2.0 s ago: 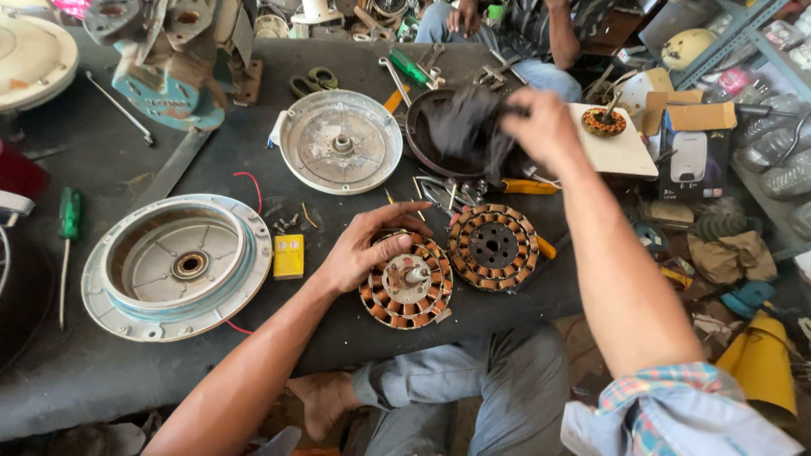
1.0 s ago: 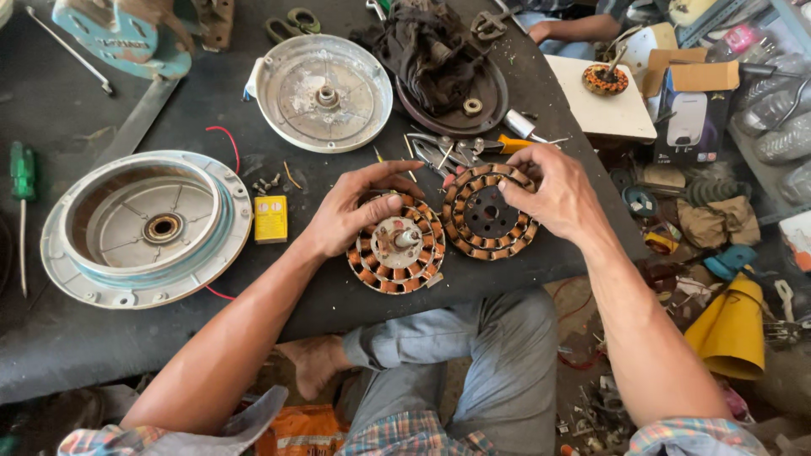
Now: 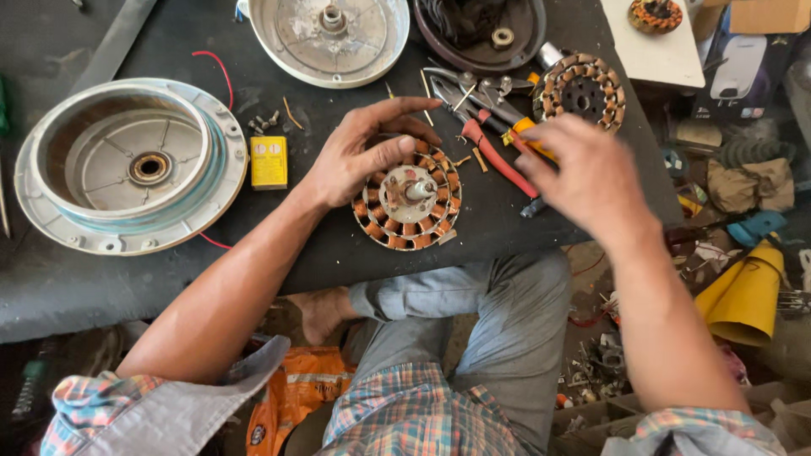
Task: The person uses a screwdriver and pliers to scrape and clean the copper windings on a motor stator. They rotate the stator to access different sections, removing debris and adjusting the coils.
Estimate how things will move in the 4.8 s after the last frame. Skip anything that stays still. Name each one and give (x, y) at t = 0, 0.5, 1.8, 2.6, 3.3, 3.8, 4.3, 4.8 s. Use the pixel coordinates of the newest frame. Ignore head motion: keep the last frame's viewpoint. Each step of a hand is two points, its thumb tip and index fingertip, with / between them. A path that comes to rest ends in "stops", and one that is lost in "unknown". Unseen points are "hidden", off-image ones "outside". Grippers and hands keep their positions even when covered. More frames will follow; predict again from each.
red-handled pliers: (487, 133) (482, 134) (522, 212) (507, 192) (509, 190) (524, 205) (535, 182) (532, 184)
small grey sleeve piece: hidden hidden hidden hidden hidden (426, 197) (470, 134) (475, 128)
left hand: (412, 147)/(436, 103) (410, 150)/(430, 97) (397, 137)/(430, 108) (401, 138)/(432, 107) (420, 162)/(432, 95) (420, 167)/(433, 91) (415, 167)/(429, 95) (418, 175)/(425, 112)
right hand: (529, 157)/(535, 132) (503, 177)/(511, 152) (588, 221)/(565, 206) (614, 161)/(575, 162) (617, 170)/(582, 162) (614, 206)/(572, 197) (591, 192)/(574, 184) (589, 205)/(583, 190)

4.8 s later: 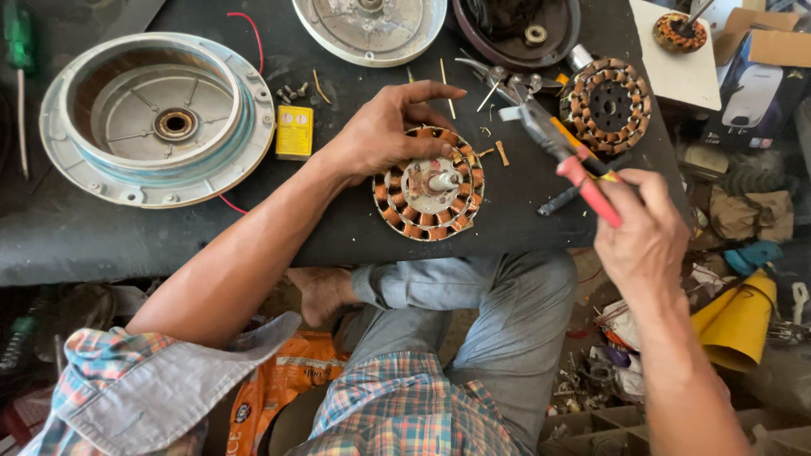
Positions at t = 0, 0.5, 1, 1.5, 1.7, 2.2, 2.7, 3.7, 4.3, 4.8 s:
copper-wound stator with shaft: (428, 185) (419, 180) (415, 185) (412, 184) (396, 181) (367, 181) (369, 177) (371, 178) stops
red-handled pliers: (570, 162) (512, 170) (504, 188) (530, 210) stops
thin pale wooden stick: (451, 109) (451, 109) (451, 109) (451, 109) (451, 109) (451, 109) (451, 109) (451, 109) (446, 90) (459, 76)
small grey sleeve piece: (509, 114) (477, 125) hidden hidden hidden hidden hidden hidden hidden hidden
left hand: (448, 154)/(461, 95) (433, 147)/(442, 75) (429, 149)/(437, 72) (413, 151)/(417, 78) (390, 153)/(370, 75) (355, 157)/(306, 89) (355, 155)/(301, 89) (357, 157)/(302, 91) (358, 162)/(306, 94) (361, 163)/(306, 93)
right hand: (608, 204)/(604, 189) (550, 227)/(547, 181) (486, 225)/(504, 177) (460, 205)/(469, 160) (449, 185)/(455, 141) (427, 165)/(417, 130) (474, 177)/(469, 148) (465, 128)/(457, 113) (448, 93)/(460, 91) (465, 81)/(465, 58)

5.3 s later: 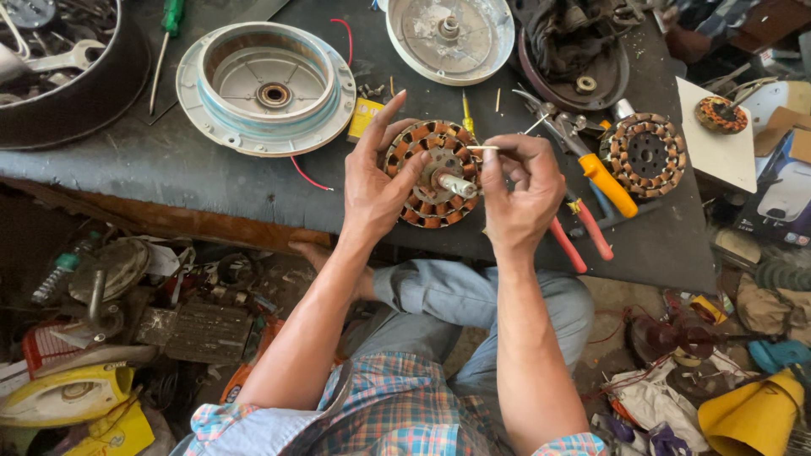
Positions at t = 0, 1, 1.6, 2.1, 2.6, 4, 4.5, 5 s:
thin pale wooden stick: (483, 148) (467, 142) (468, 141) (471, 139) (467, 140) (450, 148) (456, 149) (463, 150)
right hand: (490, 151)/(500, 143) (475, 145)/(484, 136) (477, 146)/(485, 136) (478, 144)/(487, 135) (477, 142)/(484, 131) (460, 151)/(468, 138) (455, 150)/(471, 137) (461, 146)/(472, 136)

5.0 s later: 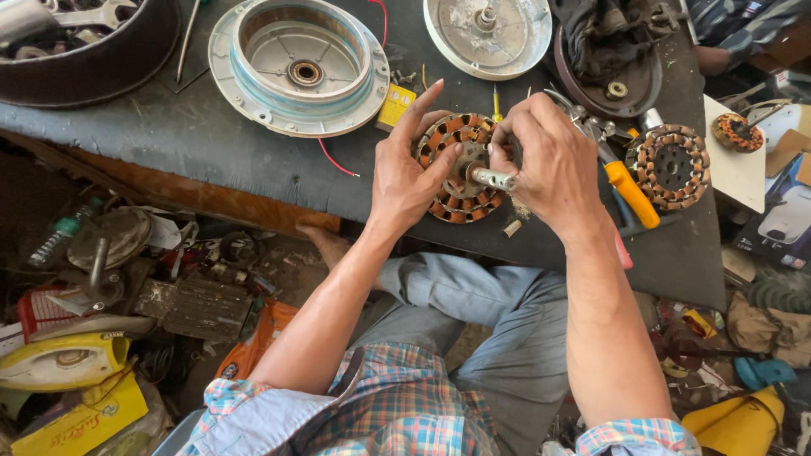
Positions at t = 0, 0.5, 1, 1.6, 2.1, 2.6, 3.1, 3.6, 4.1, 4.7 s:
copper-wound stator with shaft: (463, 167) (464, 169) (464, 168) (461, 168) (463, 167) (464, 168) (464, 166) (465, 166) (467, 167) (489, 184)
left hand: (457, 150)/(438, 79) (457, 152)/(438, 80) (456, 151)/(437, 81) (457, 152)/(436, 81) (457, 150)/(436, 79) (457, 149)/(436, 78) (458, 149)/(436, 77) (460, 150)/(438, 78) (461, 150)/(438, 78) (477, 168)/(443, 94)
right hand: (493, 146)/(506, 137) (510, 149)/(521, 144) (506, 154)/(508, 144) (492, 148)/(503, 138) (491, 151)/(509, 144) (500, 138)/(510, 136) (500, 138)/(510, 134) (484, 156)/(510, 141) (523, 139)/(523, 130) (524, 183)/(537, 142)

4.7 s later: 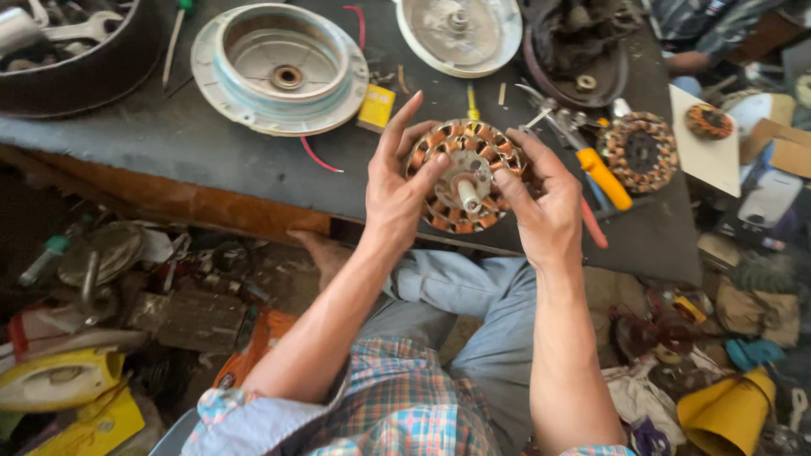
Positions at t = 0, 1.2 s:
copper-wound stator with shaft: (465, 176) (579, 258)
left hand: (452, 160)/(417, 94) (551, 243)/(553, 195)
right hand: (497, 173)/(508, 135) (638, 227)/(639, 183)

